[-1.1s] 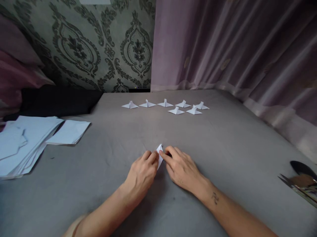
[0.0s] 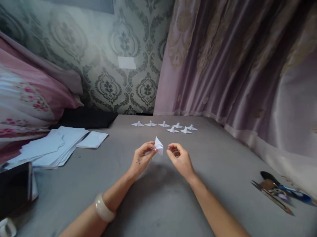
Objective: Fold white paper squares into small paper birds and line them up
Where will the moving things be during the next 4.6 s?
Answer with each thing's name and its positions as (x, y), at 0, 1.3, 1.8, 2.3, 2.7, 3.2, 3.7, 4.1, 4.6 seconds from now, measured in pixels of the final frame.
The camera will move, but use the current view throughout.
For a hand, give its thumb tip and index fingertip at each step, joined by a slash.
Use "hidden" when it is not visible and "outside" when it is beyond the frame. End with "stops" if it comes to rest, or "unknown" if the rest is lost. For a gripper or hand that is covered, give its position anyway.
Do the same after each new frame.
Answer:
white folded paper bird: (158, 146) (161, 161) (161, 164) (157, 166) (160, 163) (159, 159) stops
left hand: (157, 150)/(155, 151) (158, 160)/(159, 162) (161, 163)/(161, 166) (162, 163)/(160, 160) (162, 164)/(159, 162) (160, 161)/(155, 157) (160, 163)/(159, 164) (158, 163)/(160, 163) (158, 165)/(162, 161)
right hand: (168, 150)/(168, 147) (166, 159)/(162, 161) (163, 163)/(163, 165) (160, 166)/(158, 166) (162, 162)/(161, 163) (161, 160)/(159, 159) (160, 163)/(159, 163) (166, 161)/(162, 156) (165, 162)/(161, 162)

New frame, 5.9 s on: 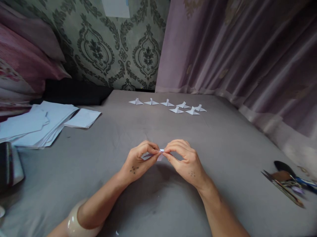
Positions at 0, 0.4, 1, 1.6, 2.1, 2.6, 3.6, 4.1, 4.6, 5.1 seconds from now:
left hand: (158, 154)/(158, 157) (159, 154)/(158, 157) (156, 147)/(152, 147) (158, 146)/(156, 140) (162, 153)/(157, 156) (154, 148)/(155, 142) (158, 147)/(157, 151) (157, 146)/(156, 150) (157, 146)/(158, 148) (163, 157)/(160, 152)
right hand: (167, 153)/(165, 155) (168, 151)/(166, 154) (178, 141)/(179, 136) (164, 150)/(163, 151) (162, 153)/(165, 148) (162, 148)/(159, 146) (167, 147)/(164, 151) (165, 147)/(165, 150) (164, 147)/(165, 148) (171, 151)/(164, 148)

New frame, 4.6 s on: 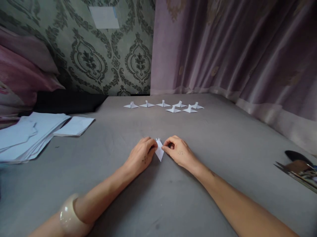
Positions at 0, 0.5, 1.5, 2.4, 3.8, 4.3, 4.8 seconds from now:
white folded paper bird: (159, 150) (159, 149) (161, 140) (161, 152) (160, 147) (161, 152) (161, 153)
left hand: (155, 147)/(156, 149) (162, 157)/(159, 153) (165, 147)/(164, 157) (157, 148)/(159, 147) (157, 150)/(155, 153) (154, 153)/(156, 150) (158, 153)/(159, 154)
right hand: (163, 147)/(164, 148) (171, 151)/(163, 148) (165, 145)/(161, 145) (165, 149)/(164, 150) (165, 149)/(165, 152) (170, 156)/(165, 157) (166, 157)/(163, 152)

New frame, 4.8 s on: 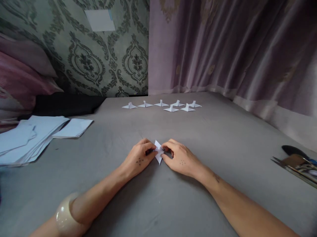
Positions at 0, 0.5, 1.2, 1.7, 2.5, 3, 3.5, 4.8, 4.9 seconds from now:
left hand: (156, 152)/(157, 153) (156, 147)/(157, 149) (147, 143)/(150, 138) (145, 144)/(149, 138) (157, 147)/(158, 149) (157, 147)/(159, 148) (157, 146)/(159, 147) (158, 146)/(161, 148) (158, 146)/(161, 148)
right hand: (164, 155)/(161, 151) (164, 148)/(162, 150) (173, 146)/(166, 141) (170, 147)/(165, 142) (159, 143)/(158, 148) (160, 144)/(159, 148) (160, 144)/(160, 147) (160, 148)/(165, 148) (161, 147)/(164, 148)

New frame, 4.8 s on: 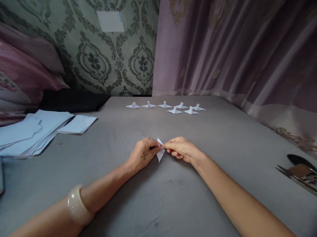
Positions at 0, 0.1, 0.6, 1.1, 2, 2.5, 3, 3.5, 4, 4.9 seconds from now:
left hand: (160, 147)/(163, 149) (160, 147)/(164, 149) (161, 147)/(163, 150) (161, 147)/(164, 149) (163, 148)/(165, 149) (161, 148)/(165, 151) (161, 148)/(162, 149) (162, 148)/(163, 149) (162, 148)/(163, 150) (156, 148)/(154, 139)

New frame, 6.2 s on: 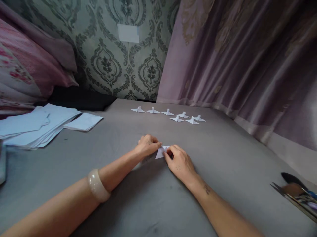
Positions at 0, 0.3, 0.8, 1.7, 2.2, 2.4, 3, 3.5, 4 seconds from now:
left hand: (161, 143)/(159, 148) (165, 141)/(162, 146) (161, 151)/(165, 149) (164, 147)/(166, 149) (163, 147)/(166, 151) (163, 147)/(166, 151) (165, 147)/(168, 146) stops
right hand: (166, 153)/(167, 155) (166, 153)/(168, 156) (168, 153)/(165, 154) (169, 150)/(165, 147) (166, 142)/(166, 148) (166, 143)/(166, 147) (167, 145)/(168, 148) stops

